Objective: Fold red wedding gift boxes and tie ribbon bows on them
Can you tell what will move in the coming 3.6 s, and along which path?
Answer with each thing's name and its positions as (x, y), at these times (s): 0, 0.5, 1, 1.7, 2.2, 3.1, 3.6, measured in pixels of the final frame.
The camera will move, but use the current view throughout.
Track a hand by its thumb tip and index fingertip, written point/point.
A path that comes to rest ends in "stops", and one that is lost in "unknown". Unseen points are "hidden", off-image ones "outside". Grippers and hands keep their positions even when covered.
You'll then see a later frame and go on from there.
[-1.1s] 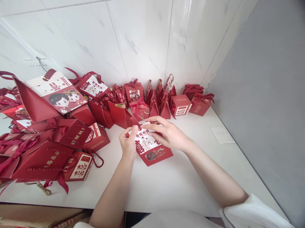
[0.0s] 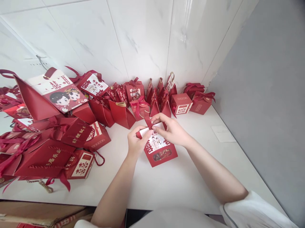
red windowed gift box with white illustrated flap: (159, 146) (158, 145) (157, 143) (157, 145) (158, 147) (156, 132) (154, 131)
left hand: (152, 132)/(149, 131) (152, 135)/(151, 135) (151, 135)/(151, 135) (151, 135)/(151, 132) (154, 138)/(153, 137) (150, 129)/(147, 128) (150, 129)/(147, 129)
right hand: (154, 128)/(152, 123) (154, 133)/(153, 131) (155, 131)/(156, 133) (160, 132)/(158, 134) (161, 137)/(160, 137) (210, 134)/(217, 125) (212, 134)/(217, 125)

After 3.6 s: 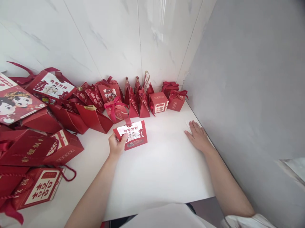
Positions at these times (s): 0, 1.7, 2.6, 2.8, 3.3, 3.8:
red windowed gift box with white illustrated flap: (132, 135) (140, 127) (136, 130) stops
left hand: (126, 134)/(124, 134) (129, 133)/(133, 127) (129, 133)/(127, 122) (129, 133)/(126, 122) (127, 133)/(125, 123) (127, 133)/(125, 124)
right hand: (186, 131)/(191, 122) (152, 130)/(145, 124) (149, 131)/(143, 128) (149, 131)/(143, 128) (148, 131)/(143, 125) (147, 132)/(145, 123)

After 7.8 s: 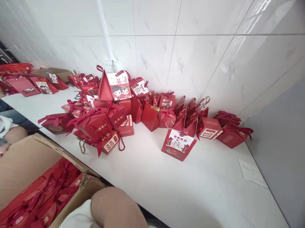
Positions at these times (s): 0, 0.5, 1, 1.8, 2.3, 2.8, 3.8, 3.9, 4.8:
red windowed gift box with white illustrated flap: (179, 144) (179, 144) (179, 144) (179, 135) (179, 139) (180, 139) (171, 133) (171, 137) (178, 151)

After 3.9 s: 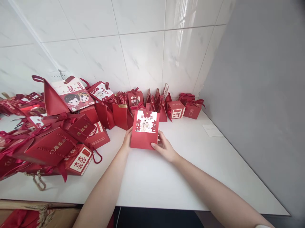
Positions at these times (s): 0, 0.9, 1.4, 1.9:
red windowed gift box with white illustrated flap: (145, 130) (152, 139) (153, 135) (154, 127)
left hand: (138, 128)/(140, 126) (146, 133)/(142, 123) (151, 134)/(141, 120) (143, 129)/(147, 129)
right hand: (153, 143)/(153, 129) (162, 134)/(165, 119) (159, 135)/(161, 121) (164, 130)/(160, 126)

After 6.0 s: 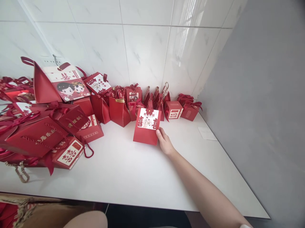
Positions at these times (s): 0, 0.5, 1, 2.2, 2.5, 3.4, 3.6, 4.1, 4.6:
red windowed gift box with white illustrated flap: (147, 127) (147, 127) (146, 126) (149, 143) (152, 144) (153, 145) (153, 146) (151, 151) (148, 145)
right hand: (157, 130)/(154, 126) (159, 129)/(154, 127) (161, 135)/(161, 121) (157, 134)/(158, 118) (157, 135)/(154, 125) (163, 140)/(167, 138) (161, 142)/(168, 139) (163, 151)/(171, 148) (163, 139)/(164, 140)

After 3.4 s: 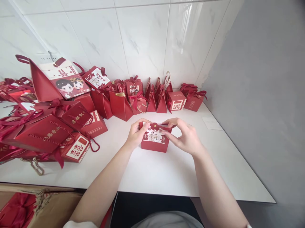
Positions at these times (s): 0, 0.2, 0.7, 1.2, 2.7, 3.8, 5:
red windowed gift box with white illustrated flap: (155, 137) (155, 138) (153, 143) (150, 137) (149, 135) (146, 120) (142, 117)
left hand: (149, 123)/(150, 126) (149, 123)/(149, 126) (148, 124)/(149, 128) (144, 120)/(143, 124) (149, 127)/(147, 125) (133, 115)/(142, 115) (143, 126)/(131, 110)
right hand: (165, 132)/(169, 130) (164, 134)/(170, 131) (165, 143)/(173, 139) (165, 131)/(166, 132) (160, 127)/(158, 123) (154, 127)/(155, 125) (155, 132)/(154, 129)

